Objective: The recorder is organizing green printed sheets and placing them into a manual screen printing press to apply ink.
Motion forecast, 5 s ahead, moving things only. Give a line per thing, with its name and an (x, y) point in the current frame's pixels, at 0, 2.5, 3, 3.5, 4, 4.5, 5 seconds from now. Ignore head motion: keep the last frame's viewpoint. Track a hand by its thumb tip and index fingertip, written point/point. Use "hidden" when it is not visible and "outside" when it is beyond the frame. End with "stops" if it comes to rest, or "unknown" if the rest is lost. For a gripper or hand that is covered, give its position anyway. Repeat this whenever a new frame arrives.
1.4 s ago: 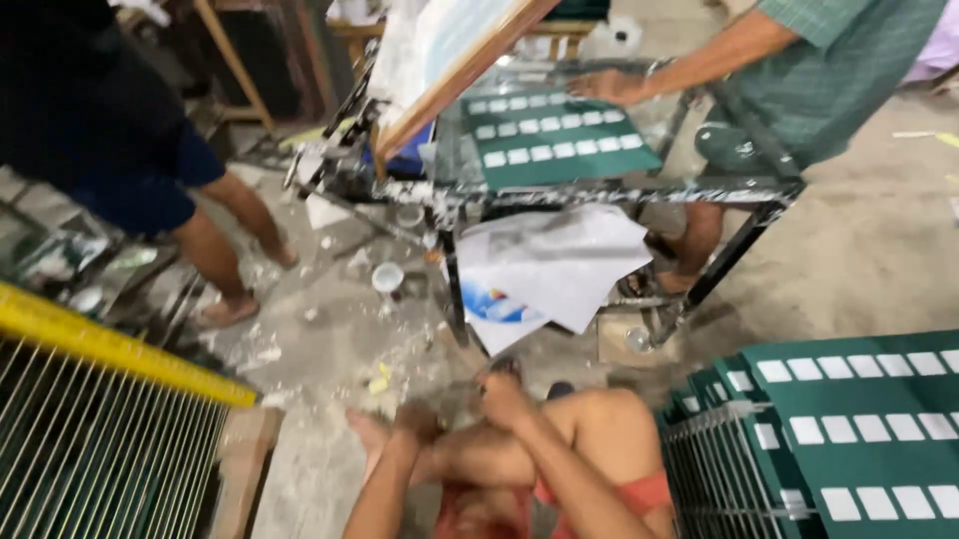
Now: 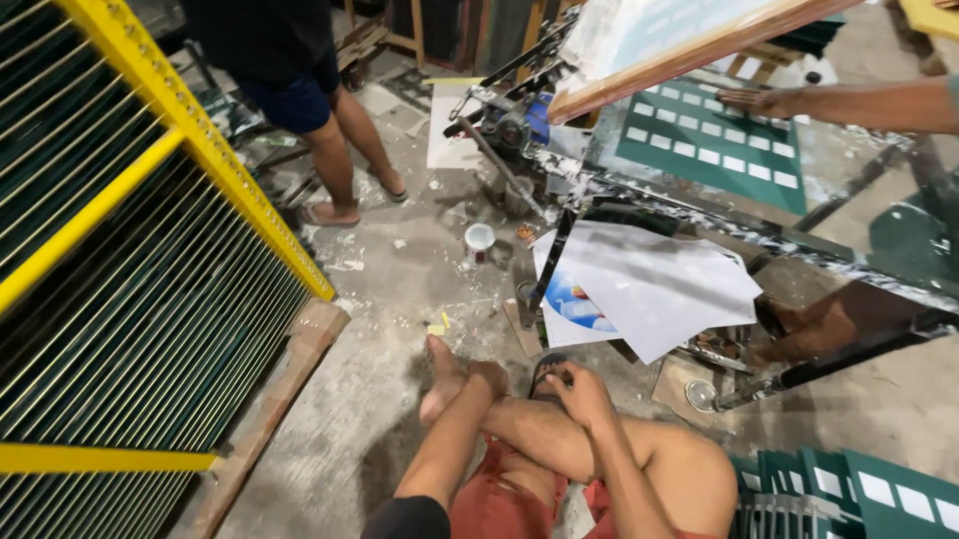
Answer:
left hand: (505, 393)/(499, 383) outside unknown
right hand: (549, 377)/(556, 370) (571, 373)/(581, 368) (444, 377)/(449, 324) (533, 366)/(538, 361) (534, 359)/(542, 353) (715, 245)/(714, 238) (764, 175)/(793, 187)

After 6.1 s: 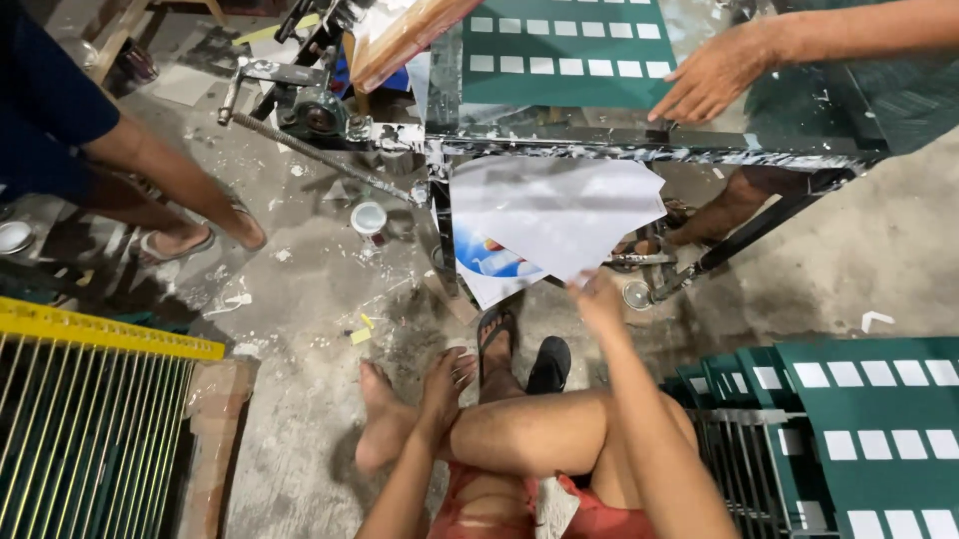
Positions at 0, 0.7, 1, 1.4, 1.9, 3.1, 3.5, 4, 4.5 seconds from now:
left hand: (453, 351)/(463, 350) (454, 354)/(463, 352) (454, 357)/(462, 355) (452, 358)/(463, 355) (454, 356)/(464, 355) (454, 355)/(465, 354) (458, 353)/(469, 351) (547, 336)/(535, 313) (537, 345)/(529, 326)
right hand: (568, 281)/(581, 273) (526, 330)/(536, 316) (535, 307)/(547, 297) (688, 281)/(657, 272) (654, 276)/(625, 275) (641, 272)/(615, 273) (638, 270)/(614, 271) (555, 342)/(565, 313) (546, 350)/(546, 317)

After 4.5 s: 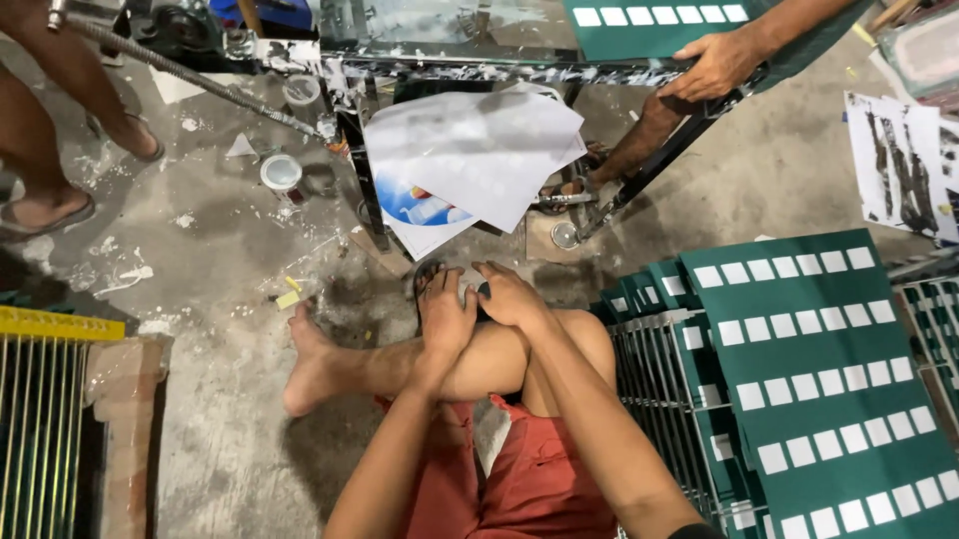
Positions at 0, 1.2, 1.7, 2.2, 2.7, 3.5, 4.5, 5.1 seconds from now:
left hand: (470, 287)/(461, 270) (469, 280)/(437, 240) (462, 292)/(426, 252) (461, 293)/(423, 254) stops
right hand: (480, 292)/(478, 260) (469, 284)/(458, 245) (461, 292)/(447, 249) (458, 295)/(448, 248) (456, 299)/(451, 249) (455, 300)/(452, 248) (455, 300)/(451, 247) (620, 173)/(627, 169)

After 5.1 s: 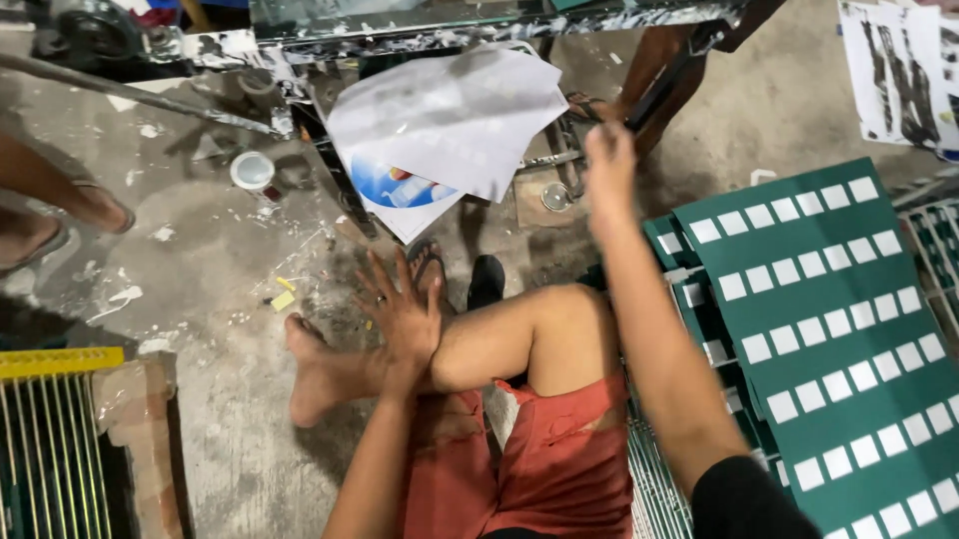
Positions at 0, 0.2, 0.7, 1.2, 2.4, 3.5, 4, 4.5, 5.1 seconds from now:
left hand: (437, 280)/(397, 248) (440, 281)/(398, 249) (443, 286)/(403, 252) (434, 285)/(396, 253) (449, 284)/(410, 251) (458, 295)/(422, 255) (460, 292)/(425, 257) (458, 293)/(428, 256) (448, 299)/(422, 256)
right hand: (595, 131)/(603, 124) (681, 70)/(665, 87) (481, 217)/(486, 192) (430, 282)/(439, 264) (445, 286)/(457, 265) (469, 292)/(467, 280) (473, 294)/(471, 282) (477, 296)/(476, 281) (449, 293)/(461, 269)

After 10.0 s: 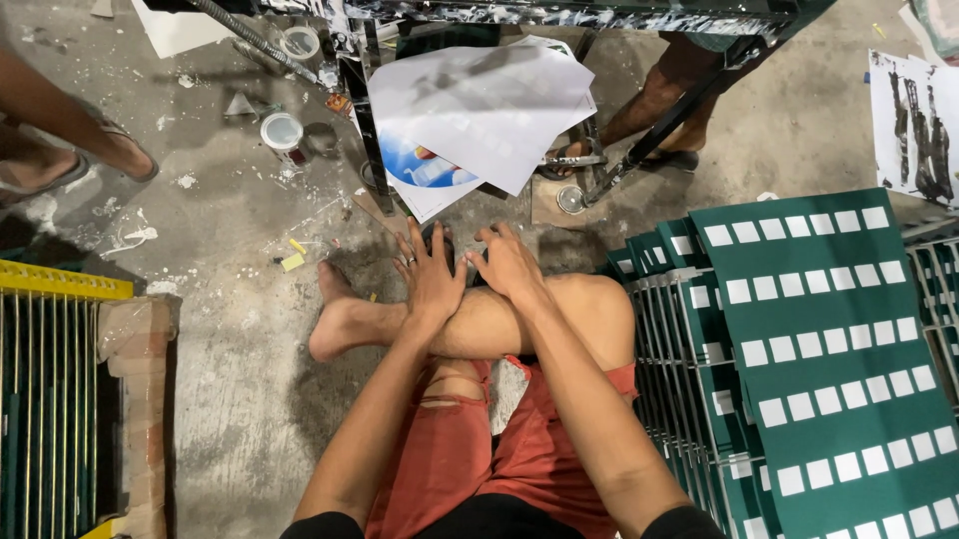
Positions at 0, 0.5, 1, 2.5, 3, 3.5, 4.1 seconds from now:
left hand: (464, 259)/(435, 223) (464, 260)/(435, 225) (466, 259)/(435, 223) (465, 245)/(429, 211) (469, 248)/(433, 215) (453, 244)/(431, 223) (330, 312)/(370, 298)

